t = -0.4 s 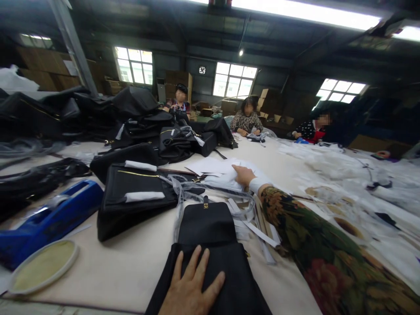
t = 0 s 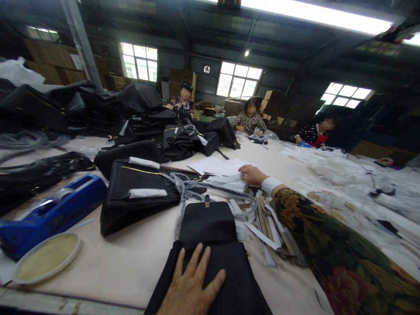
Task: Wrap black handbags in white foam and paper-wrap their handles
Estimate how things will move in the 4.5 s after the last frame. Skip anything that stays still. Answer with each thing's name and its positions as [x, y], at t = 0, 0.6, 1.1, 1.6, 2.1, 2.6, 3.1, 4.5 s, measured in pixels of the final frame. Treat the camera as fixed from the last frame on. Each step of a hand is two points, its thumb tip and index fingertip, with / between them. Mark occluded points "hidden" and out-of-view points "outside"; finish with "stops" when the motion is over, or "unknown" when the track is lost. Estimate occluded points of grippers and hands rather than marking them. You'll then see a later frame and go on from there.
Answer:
black flap handbag with gold buckle: [207, 262] [207, 262] outside outside stops
white tissue paper sheet: [228, 171] [233, 221] outside outside outside [212, 314] outside [222, 312]
left hand: [201, 292]/[226, 272] outside/[226, 279] [198, 304]/[216, 273] [214, 308]/[213, 258] [196, 243]/[195, 245] [190, 237]/[187, 235] [228, 285]/[228, 288] outside/[225, 273]
right hand: [243, 177]/[242, 176] [230, 239]/[229, 239] outside outside outside outside outside [227, 293]/[232, 248]

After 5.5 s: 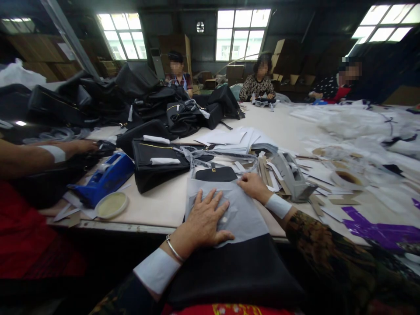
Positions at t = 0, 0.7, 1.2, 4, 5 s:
left hand: [235, 239]/[230, 203] [235, 226]/[232, 200] [217, 236]/[210, 197] [238, 240]/[231, 204] [237, 240]/[229, 204]
right hand: [238, 182]/[240, 185] [219, 196]/[217, 180] [225, 231]/[221, 199] [288, 186]/[283, 177] unknown

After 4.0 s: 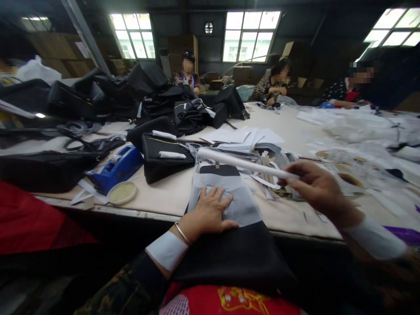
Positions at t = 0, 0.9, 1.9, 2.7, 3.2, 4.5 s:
black flap handbag with gold buckle: [228, 234] [228, 234] [223, 229] [231, 243] stops
white tissue paper sheet: [224, 201] [224, 205] [224, 204] [226, 227] [207, 223] [208, 223]
long white foam roll: [246, 164] hidden [213, 185] [199, 190] [189, 193] [192, 191]
left hand: [239, 227]/[233, 196] [237, 228]/[231, 196] [237, 227]/[230, 196] [217, 227]/[218, 211] [198, 215]/[190, 202] [203, 209]/[196, 207]

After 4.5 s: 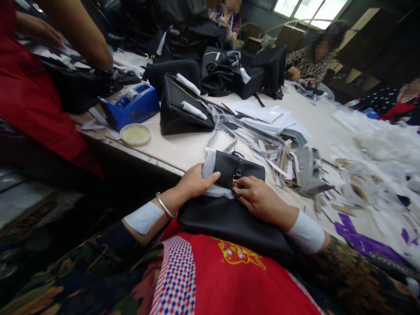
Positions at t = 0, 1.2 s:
white tissue paper sheet: [218, 187] [230, 191]
right hand: [238, 196]/[235, 197] [259, 182]/[253, 187]

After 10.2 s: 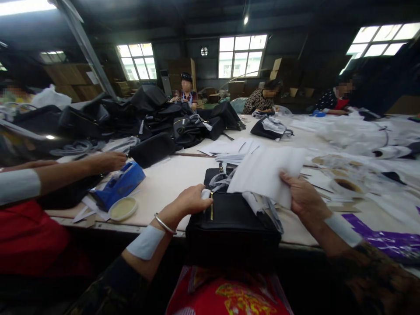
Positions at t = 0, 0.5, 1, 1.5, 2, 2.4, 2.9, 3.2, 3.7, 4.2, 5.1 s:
black handbag with gold zipper: [233, 226] [233, 231] [233, 231] [235, 228] [236, 229] [236, 236] [230, 253] [228, 254] [225, 247] [227, 241] [226, 249]
white foam sheet: hidden [228, 191] [233, 198] [228, 196] [238, 195] [237, 205] [230, 234] [229, 236] [224, 240] [225, 238] [228, 243]
grey wrapped bag straps: [246, 191] [246, 191] [246, 191] [246, 191] [246, 191] [246, 191] [246, 191] [246, 191] [246, 191] [255, 180] [259, 193]
left hand: [212, 200]/[208, 191] [202, 200]/[204, 192] [205, 194]/[203, 189] [201, 191]/[201, 188] [211, 190]/[210, 188] [219, 203]/[216, 216] [210, 267]/[209, 236] [199, 254]/[202, 239] [221, 232]/[221, 211] [220, 190]/[221, 187] [219, 209]/[217, 206]

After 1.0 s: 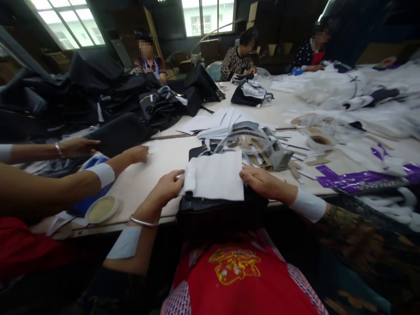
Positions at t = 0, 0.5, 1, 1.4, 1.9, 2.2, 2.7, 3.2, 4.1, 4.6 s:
black handbag with gold zipper: [220, 208] [222, 204] [223, 205] [225, 210] [221, 225] [220, 227] [216, 221] [217, 216] [216, 224] [213, 222]
white foam sheet: [217, 176] [211, 175] [221, 172] [222, 182] [219, 209] [218, 212] [214, 216] [215, 214] [218, 219] [213, 219]
grey wrapped bag straps: [246, 143] [246, 143] [246, 143] [246, 143] [246, 143] [246, 143] [246, 143] [235, 152] [239, 166] [213, 166]
left hand: [188, 177]/[186, 173] [182, 176]/[182, 172] [193, 173]/[192, 170] [203, 184]/[203, 197] [202, 244]/[198, 217] [191, 236]/[192, 221] [210, 209]/[207, 190] [204, 170]/[204, 166] [205, 188]/[203, 186] [215, 200]/[216, 190]
right hand: [238, 174]/[245, 186] [250, 184]/[247, 178] [255, 180]/[254, 174] [252, 183]/[249, 178] [251, 222]/[246, 211] [252, 220]/[247, 207] [213, 211]/[205, 195] [227, 172]/[225, 166] [225, 190]/[224, 193] [205, 162]/[206, 158]

